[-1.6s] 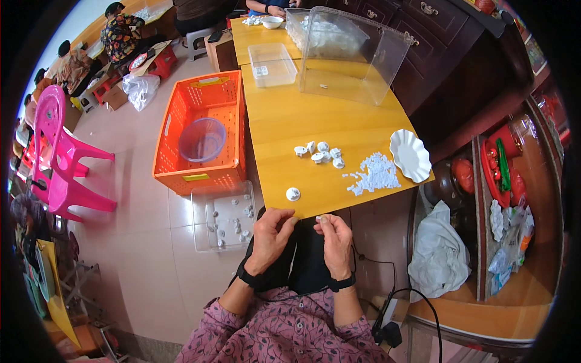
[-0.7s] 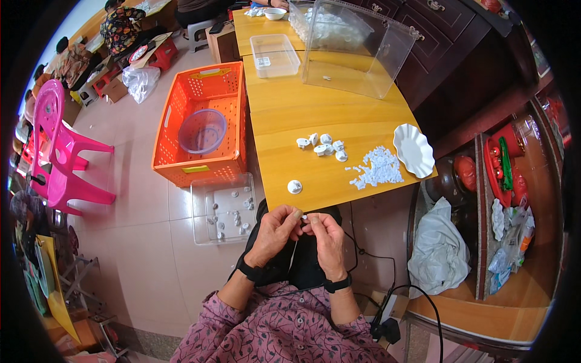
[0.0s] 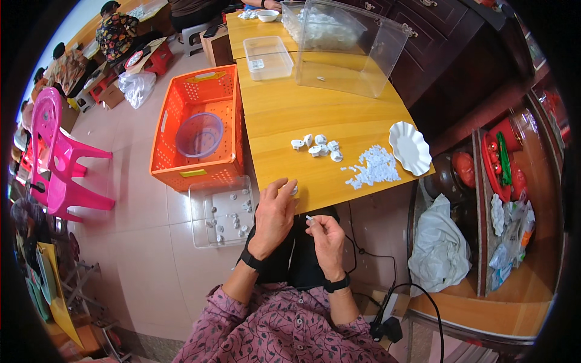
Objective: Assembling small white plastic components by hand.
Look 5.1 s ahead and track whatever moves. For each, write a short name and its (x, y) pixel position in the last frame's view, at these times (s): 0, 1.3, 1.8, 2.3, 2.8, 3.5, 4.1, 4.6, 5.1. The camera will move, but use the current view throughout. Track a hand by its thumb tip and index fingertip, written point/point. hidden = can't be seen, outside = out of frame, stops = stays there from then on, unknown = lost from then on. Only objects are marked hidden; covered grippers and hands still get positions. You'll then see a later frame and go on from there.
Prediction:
round white plastic component: (293, 190) (301, 218) (302, 220) (304, 223) (303, 223) (303, 223) (257, 200) hidden hidden
left hand: (292, 199)/(294, 185) (289, 215)/(299, 211) (292, 219)/(298, 212) (296, 223)/(302, 216) (295, 223)/(301, 216) (294, 223)/(299, 216) (250, 203)/(254, 197) (225, 213)/(226, 212) (291, 253)/(306, 245)
right hand: (312, 220)/(310, 221) (310, 228)/(314, 226) (310, 228)/(315, 228) (310, 230)/(316, 229) (308, 230)/(314, 228) (307, 228)/(311, 228) (311, 226)/(313, 225) (340, 211)/(341, 203) (339, 201)/(337, 187)

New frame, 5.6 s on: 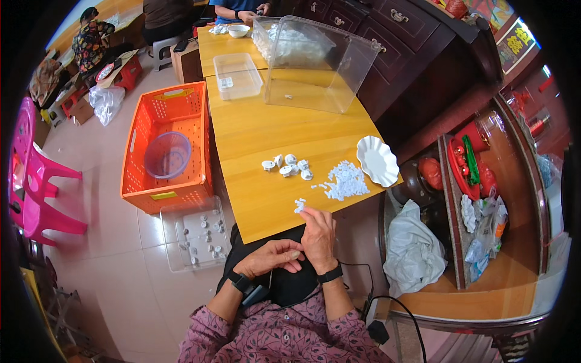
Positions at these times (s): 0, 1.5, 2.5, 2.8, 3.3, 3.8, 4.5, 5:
pile of small white plastic pins: (346, 181) (335, 183) (334, 186) (330, 189) (329, 189) (332, 191) (325, 197) (326, 195)
right hand: (310, 223)/(303, 213) (326, 199)/(320, 186) (330, 204)/(323, 191) (342, 191)/(337, 171) (334, 204)/(327, 189) (355, 200)/(357, 186) (350, 181)/(347, 162) (349, 191)/(348, 172)

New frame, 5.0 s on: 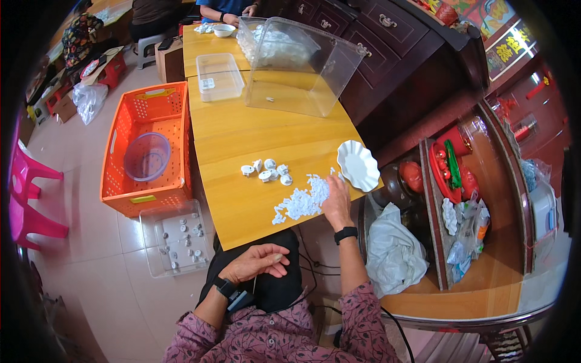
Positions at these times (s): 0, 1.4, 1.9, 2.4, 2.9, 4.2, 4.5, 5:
right hand: (329, 195)/(328, 176) (330, 209)/(325, 196) (334, 210)/(329, 197) (328, 205)/(325, 191) (324, 202)/(318, 187) (310, 219)/(302, 204) (304, 225)/(297, 208) (318, 222)/(315, 206)

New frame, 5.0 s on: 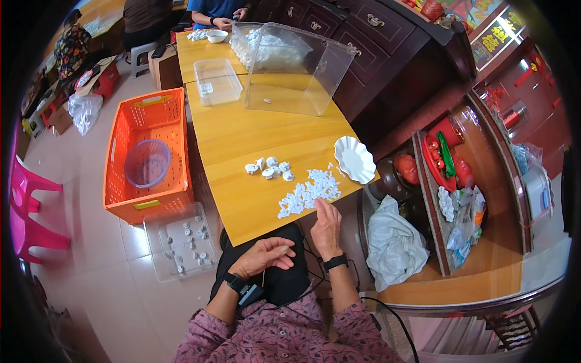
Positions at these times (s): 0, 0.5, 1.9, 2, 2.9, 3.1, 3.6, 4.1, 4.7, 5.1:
round white plastic component: (288, 176) (288, 176) (291, 214) (291, 218) (277, 249) (275, 250) (277, 249) (279, 247) (279, 241) (280, 240)
small white plastic pin: hidden hidden hidden hidden hidden hidden hidden (288, 220) (299, 222) (294, 233)
right hand: (321, 216)/(317, 200) (325, 217)/(323, 204) (299, 212)/(296, 207) (301, 217)/(296, 213) (288, 246)/(289, 243) (294, 234)/(294, 226) (294, 228)/(291, 217) (295, 224)/(295, 221) (300, 222)/(300, 215) (299, 231)/(298, 226)

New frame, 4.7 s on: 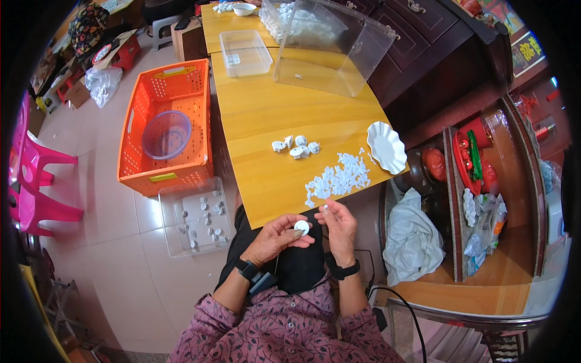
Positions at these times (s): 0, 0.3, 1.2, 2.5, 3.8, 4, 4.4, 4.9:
small white plastic pin: (323, 208) (317, 219) (313, 232) (309, 235) hidden hidden hidden hidden
right hand: (325, 209)/(325, 201) (323, 218)/(322, 213) (318, 233)/(317, 228) (315, 237)/(316, 231) stops

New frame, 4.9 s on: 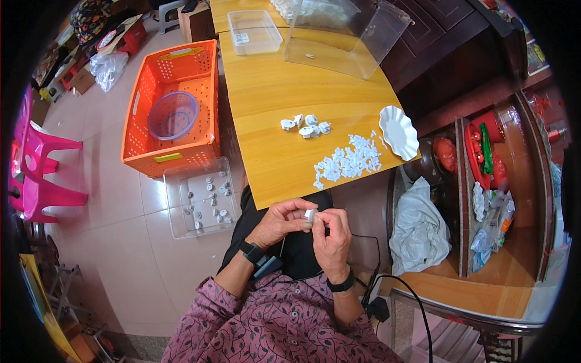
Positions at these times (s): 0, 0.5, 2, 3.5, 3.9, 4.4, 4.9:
left hand: (307, 223)/(315, 207) (307, 223)/(314, 208) (304, 225)/(312, 212) (202, 198)/(205, 196) (254, 202)/(255, 196) (298, 201)/(305, 188) (298, 198)/(309, 188)
right hand: (318, 219)/(321, 217) (318, 220)/(320, 215) (317, 222)/(319, 221) (326, 195)/(323, 184) (325, 195)/(323, 184) (321, 198)/(321, 186) (325, 195)/(324, 182)

